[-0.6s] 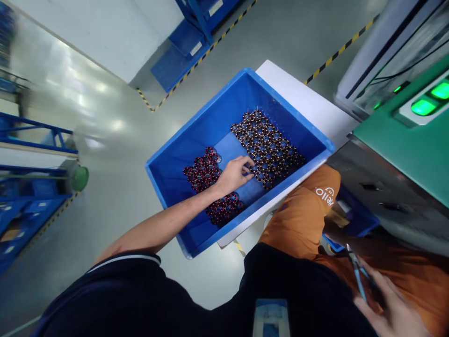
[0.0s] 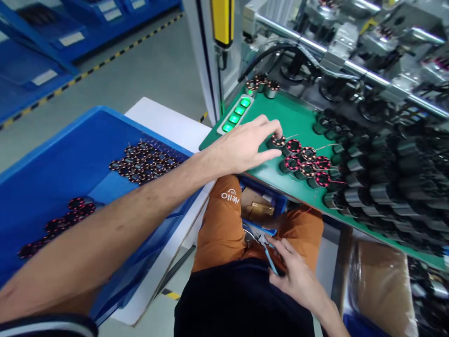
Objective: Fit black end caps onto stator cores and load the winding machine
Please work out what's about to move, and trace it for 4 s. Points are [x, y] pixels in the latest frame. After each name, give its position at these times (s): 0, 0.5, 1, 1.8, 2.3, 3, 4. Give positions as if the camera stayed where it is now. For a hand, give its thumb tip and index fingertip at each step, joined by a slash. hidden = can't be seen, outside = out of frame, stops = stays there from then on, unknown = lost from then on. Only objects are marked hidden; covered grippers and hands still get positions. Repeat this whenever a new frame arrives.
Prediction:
blue-handled wire cutters: [267, 251] [308, 265] [309, 265] [299, 254] [304, 256] [283, 239] [269, 237]
copper-wound stator: [277, 143] [305, 220] [288, 245] [288, 233] [293, 239] [125, 203] hidden
left hand: [276, 152]/[278, 142] [298, 223]/[300, 223] [306, 253]/[293, 251] [308, 235]/[295, 236] [318, 243]/[297, 243] [140, 208]/[125, 207] [296, 171]/[293, 164]
right hand: [273, 269]/[263, 239] [303, 272]/[296, 251] [302, 275]/[293, 243] [297, 258]/[297, 234] [298, 254]/[300, 235] [279, 252]/[284, 225] [270, 251]/[264, 241]

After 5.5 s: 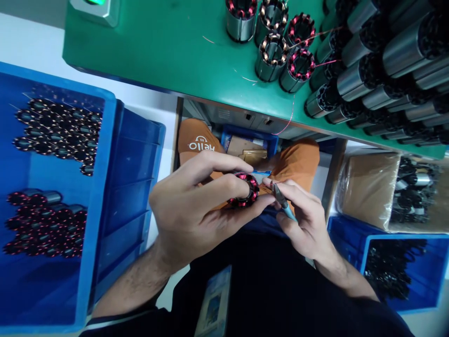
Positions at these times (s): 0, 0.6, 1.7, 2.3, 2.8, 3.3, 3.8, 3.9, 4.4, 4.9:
blue-handled wire cutters: [283, 202] [286, 183] [278, 168] [257, 168] [257, 174] [258, 182] [270, 185] [275, 185] [275, 194] [281, 199]
red-wound stator: [243, 190] [256, 164] [233, 160] [28, 206] [21, 205] hidden hidden hidden hidden hidden
red-wound stator: [241, 18] [241, 18] [241, 18] hidden hidden [248, 15] outside [206, 35] [233, 182] [243, 186]
left hand: [273, 196]/[251, 198] [268, 159]/[257, 170] [249, 163]/[238, 168] [53, 196]/[41, 202] [63, 197]/[41, 206] [230, 20]/outside [256, 20]/[230, 3] [250, 66]/[229, 50] [265, 188]/[239, 189] [275, 200]/[248, 194]
right hand: [277, 212]/[258, 181] [283, 185]/[281, 159] [271, 185]/[277, 151] [256, 174]/[264, 143] unknown

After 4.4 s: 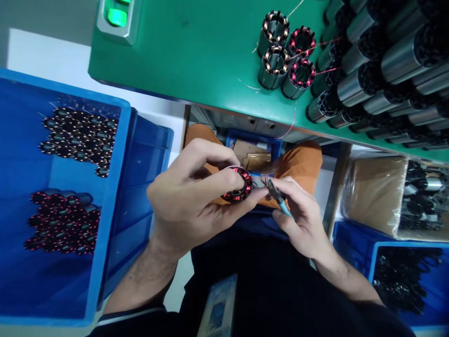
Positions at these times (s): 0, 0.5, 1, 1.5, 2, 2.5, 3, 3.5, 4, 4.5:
blue-handled wire cutters: [277, 197] [283, 202] [293, 184] [285, 190] [289, 188] [283, 169] [262, 173] [260, 175] [258, 188] [295, 196]
red-wound stator: [236, 184] [246, 188] [240, 177] [268, 168] [273, 171] [235, 158] outside [70, 207] hidden hidden
copper-wound stator: [273, 66] [273, 66] [273, 66] [273, 66] [273, 66] [273, 66] [273, 66] [273, 66] [273, 66] [275, 132]
left hand: [267, 191]/[242, 191] [277, 202]/[251, 195] [273, 194]/[252, 185] [292, 168]/[272, 179] [288, 175]/[277, 181] [245, 164]/[236, 167] [39, 201]/[28, 209] [98, 200]/[78, 211] [256, 96]/[249, 45] [288, 137]/[290, 131]
right hand: [275, 210]/[259, 180] [277, 210]/[260, 182] [284, 197]/[269, 174] [281, 189]/[281, 165] [279, 186]/[286, 163] [273, 185]/[275, 154] [260, 186]/[258, 158] [257, 187]/[252, 162] [265, 198]/[251, 172] [289, 203]/[281, 177]

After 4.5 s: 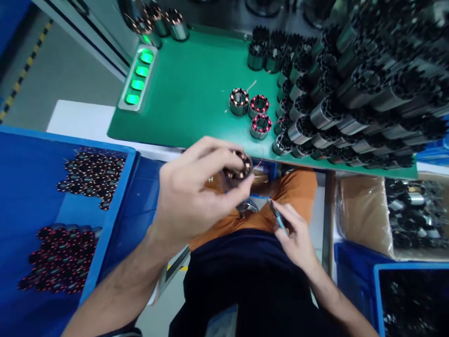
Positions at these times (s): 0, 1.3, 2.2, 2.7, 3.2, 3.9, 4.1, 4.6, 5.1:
blue-handled wire cutters: [279, 218] [263, 209] [264, 215] [268, 203] [258, 203] [248, 225] [262, 226] [269, 220] [260, 223]
copper-wound stator: [238, 168] [216, 207] [244, 203] [26, 232] [78, 214] hidden hidden hidden hidden
copper-wound stator: [239, 101] [239, 101] [239, 101] hidden hidden [244, 106] [237, 99] [220, 207] [223, 218]
left hand: [249, 172]/[246, 168] [235, 217]/[221, 215] [248, 202]/[240, 208] [53, 234]/[41, 234] [98, 204]/[91, 206] [244, 117]/[246, 96] [245, 110]/[240, 106] [246, 212]/[226, 214] [247, 223]/[228, 226]
right hand: [275, 225]/[263, 201] [260, 222]/[244, 198] [258, 215]/[247, 197] [264, 214]/[266, 187] [256, 216]/[251, 193] [253, 233]/[235, 210] [263, 232]/[251, 213] [264, 228]/[251, 200] [260, 233]/[236, 204]

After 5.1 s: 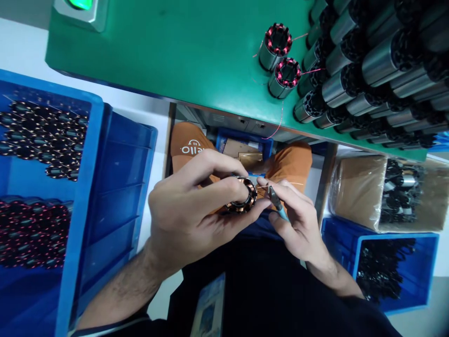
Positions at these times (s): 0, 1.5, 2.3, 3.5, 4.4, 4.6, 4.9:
blue-handled wire cutters: [276, 201] [281, 191] [263, 170] [264, 185] [280, 199] [279, 200] [283, 189]
copper-wound stator: [241, 194] [264, 176] outside hidden hidden hidden hidden
red-wound stator: [285, 78] [285, 78] hidden [288, 78] [249, 191] [245, 192] [239, 185]
left hand: [267, 201]/[246, 204] [284, 184]/[265, 186] outside [282, 91]/[283, 82] [266, 191]/[252, 194] [265, 192]/[249, 196] [260, 191]/[245, 192]
right hand: [271, 211]/[252, 179] [271, 191]/[274, 164] [258, 178]/[263, 155] [268, 202]/[261, 172] [276, 212]/[260, 182] [276, 210]/[256, 186] [275, 200]/[260, 178]

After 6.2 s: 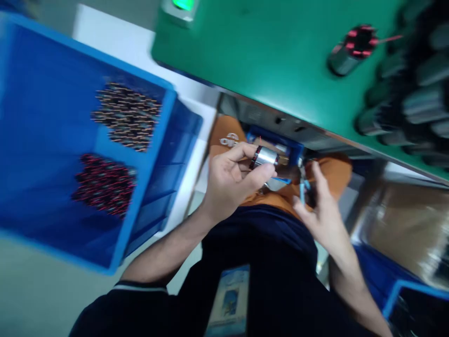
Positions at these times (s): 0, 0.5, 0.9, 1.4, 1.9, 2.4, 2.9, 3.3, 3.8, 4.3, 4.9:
blue-handled wire cutters: [304, 185] [294, 189] [287, 191] [278, 194] [313, 207] [320, 212] [319, 210] [322, 215] [316, 200] [325, 204] [309, 179]
red-wound stator: [265, 159] [111, 176] [123, 179] hidden hidden hidden hidden hidden hidden hidden hidden
red-wound stator: [353, 50] [353, 50] [353, 50] [353, 50] [334, 143] [295, 188] [292, 188] [293, 192] [306, 172] [310, 176] [293, 157]
left hand: [280, 168]/[263, 169] [127, 173]/[119, 177] [139, 177]/[127, 181] [339, 71]/outside [352, 155]/[335, 154] [316, 197]/[297, 197] [309, 201]/[297, 199] [307, 202]/[295, 202] [334, 179]/[305, 176] [340, 186]/[314, 184] [306, 163]/[293, 165]

